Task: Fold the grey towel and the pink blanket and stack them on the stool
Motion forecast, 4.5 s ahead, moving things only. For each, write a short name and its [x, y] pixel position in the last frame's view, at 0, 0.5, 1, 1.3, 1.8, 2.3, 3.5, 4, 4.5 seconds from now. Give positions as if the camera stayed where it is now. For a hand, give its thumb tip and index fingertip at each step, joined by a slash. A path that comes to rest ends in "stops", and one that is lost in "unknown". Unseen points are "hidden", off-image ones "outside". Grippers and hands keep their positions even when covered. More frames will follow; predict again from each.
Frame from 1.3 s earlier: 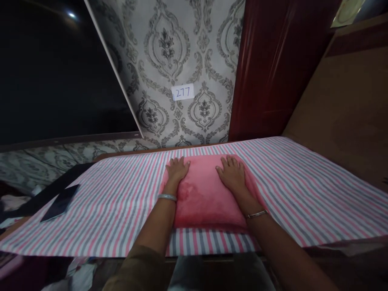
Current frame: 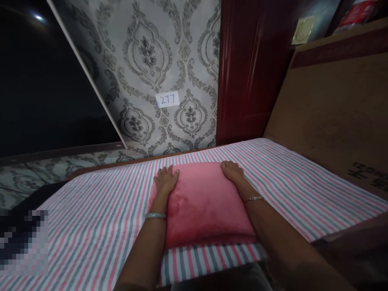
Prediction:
left hand: [177, 170]/[172, 166] [176, 170]/[171, 166] [175, 184]/[171, 172] [177, 206]/[172, 190] [178, 205]/[173, 190] [176, 206]/[171, 189] [176, 216]/[170, 198] stops
right hand: [223, 163]/[222, 165] [220, 161]/[221, 157] [191, 200]/[189, 185] [197, 203]/[195, 187] [233, 192]/[231, 179] [203, 201]/[201, 184] [203, 233]/[195, 211] [225, 222]/[224, 201] [230, 199]/[225, 193]

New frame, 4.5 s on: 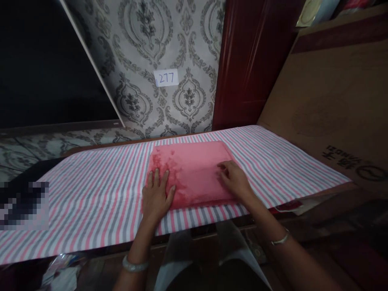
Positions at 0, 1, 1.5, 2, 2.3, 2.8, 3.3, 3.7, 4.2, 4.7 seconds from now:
left hand: [173, 186]/[166, 171] [172, 185]/[166, 171] [172, 185]/[166, 170] [173, 185]/[166, 170] [171, 181]/[164, 167] [179, 186]/[174, 171] [176, 186]/[172, 172] [157, 194]/[153, 182] [156, 196]/[154, 184] [155, 197]/[153, 184]
right hand: [221, 172]/[217, 168] [224, 174]/[222, 177] [255, 173]/[252, 175] [305, 211]/[306, 201] [250, 192]/[249, 173] [199, 190]/[199, 174] [244, 183]/[247, 166] [164, 192]/[158, 178] [206, 170]/[207, 159] [160, 177]/[157, 163]

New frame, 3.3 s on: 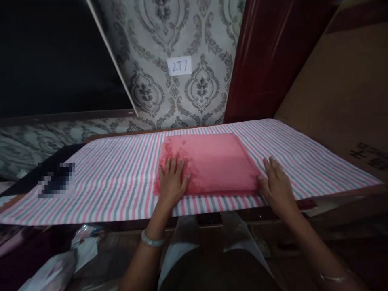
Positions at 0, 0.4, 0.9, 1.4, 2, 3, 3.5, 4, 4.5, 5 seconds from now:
left hand: [186, 174]/[181, 161] [167, 180]/[163, 169] [166, 182]/[164, 171] [165, 183]/[163, 171] [164, 183]/[163, 171] [164, 185]/[164, 172] [166, 183]/[164, 171] [165, 181]/[163, 169] [165, 180]/[162, 169] [160, 177]/[151, 169]
right hand: [255, 175]/[259, 159] [174, 179]/[169, 165] [215, 161]/[217, 150] [170, 164]/[167, 151] [216, 140]/[217, 135] [188, 140]/[189, 138] [209, 144]/[212, 135] [201, 178]/[200, 163] [250, 184]/[254, 165] [242, 191]/[245, 171]

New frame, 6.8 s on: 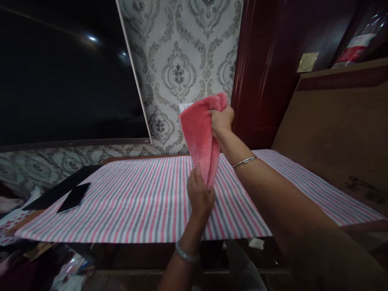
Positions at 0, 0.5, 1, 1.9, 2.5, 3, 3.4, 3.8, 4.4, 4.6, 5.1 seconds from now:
folded pink blanket: [202, 136] [214, 149] [213, 156] [205, 187] stops
left hand: [206, 187]/[198, 165] [175, 149]/[178, 143] [170, 163]/[177, 155] [193, 176]/[189, 162] [192, 184]/[188, 173] [192, 184]/[188, 173] [192, 184]/[187, 173] [204, 178]/[201, 168] [215, 181]/[212, 172] [193, 175]/[189, 168] [204, 168]/[202, 160]
right hand: [209, 107]/[211, 105] [249, 117]/[250, 111] [255, 163]/[258, 154] [218, 169]/[219, 155] [222, 182]/[223, 173] [230, 179]/[232, 171] [219, 176]/[220, 169] [238, 164]/[239, 155] [233, 173]/[230, 167] [231, 173]/[228, 168] [219, 165]/[219, 157]

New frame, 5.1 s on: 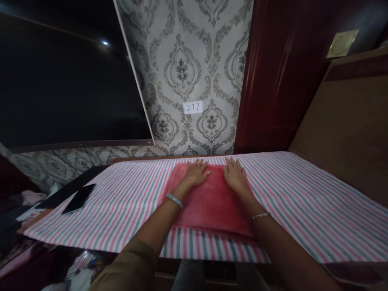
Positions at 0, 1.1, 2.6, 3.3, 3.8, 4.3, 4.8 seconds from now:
left hand: [208, 173]/[206, 164] [185, 187]/[184, 177] [182, 207]/[179, 191] [226, 212]/[225, 196] [179, 189]/[174, 179] [217, 183]/[215, 173] [187, 172]/[183, 165]
right hand: [225, 170]/[226, 161] [225, 174]/[227, 168] [217, 204]/[217, 190] [232, 207]/[231, 193] [232, 208]/[230, 194] [223, 186]/[222, 176] [238, 180]/[232, 173]

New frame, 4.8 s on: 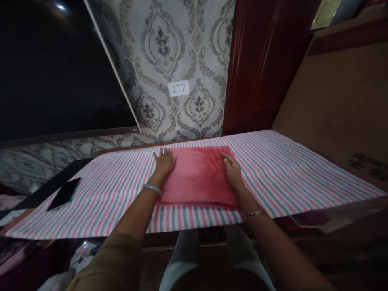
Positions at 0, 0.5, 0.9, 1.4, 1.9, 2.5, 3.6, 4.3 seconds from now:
folded pink blanket: [198, 176] [198, 176] [198, 176] [198, 176] [198, 176] [198, 176] [200, 177] [198, 167]
left hand: [177, 157]/[172, 151] [200, 173]/[197, 161] [200, 172]/[197, 160] [199, 173]/[196, 160] [199, 175]/[197, 162] [170, 176]/[166, 166] [167, 171]/[167, 166] [163, 151]/[165, 144]
right hand: [225, 159]/[220, 154] [230, 170]/[225, 166] [222, 183]/[221, 171] [231, 174]/[230, 164] [213, 155]/[217, 149] [215, 155]/[217, 149] [237, 169]/[240, 163] [238, 166]/[248, 154]

